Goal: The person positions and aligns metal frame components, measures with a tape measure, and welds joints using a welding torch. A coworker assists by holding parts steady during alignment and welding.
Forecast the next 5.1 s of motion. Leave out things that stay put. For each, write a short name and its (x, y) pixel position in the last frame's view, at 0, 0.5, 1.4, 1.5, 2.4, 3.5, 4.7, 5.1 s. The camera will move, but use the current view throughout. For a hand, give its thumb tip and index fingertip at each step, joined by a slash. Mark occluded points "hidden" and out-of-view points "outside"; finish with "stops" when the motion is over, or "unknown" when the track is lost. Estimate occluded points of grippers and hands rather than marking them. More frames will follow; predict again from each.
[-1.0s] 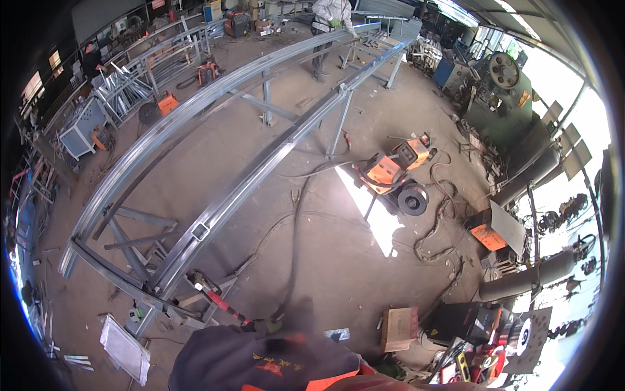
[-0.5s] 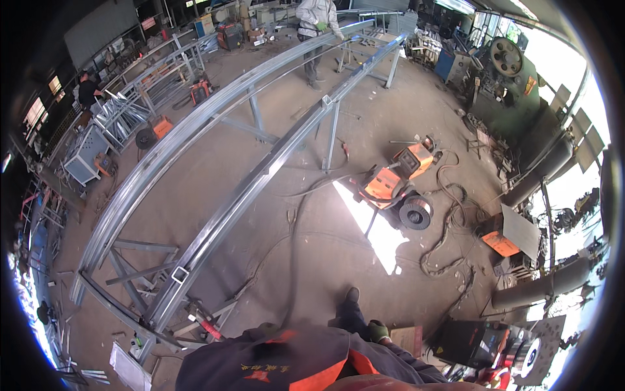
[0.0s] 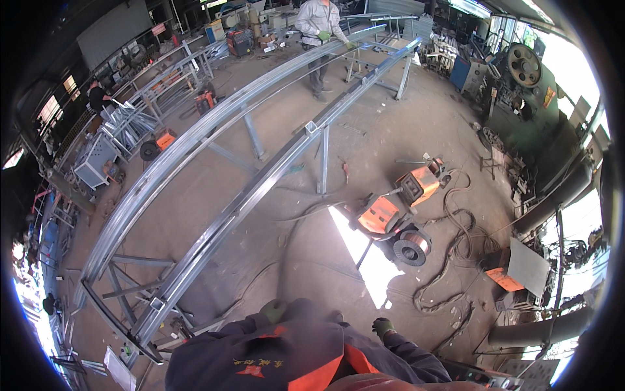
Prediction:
long curved metal beam: (248, 198) (248, 198) (248, 198) (248, 198) (302, 154) stops
left hand: (286, 305)/(284, 304) (276, 233)/(270, 229) (234, 195)/(227, 203) (235, 196)/(227, 206) (237, 204)/(232, 213) stops
right hand: (372, 320)/(369, 322) (366, 300)/(367, 301) (331, 135)/(341, 138) (331, 123)/(344, 130) (325, 121)/(342, 127) stops

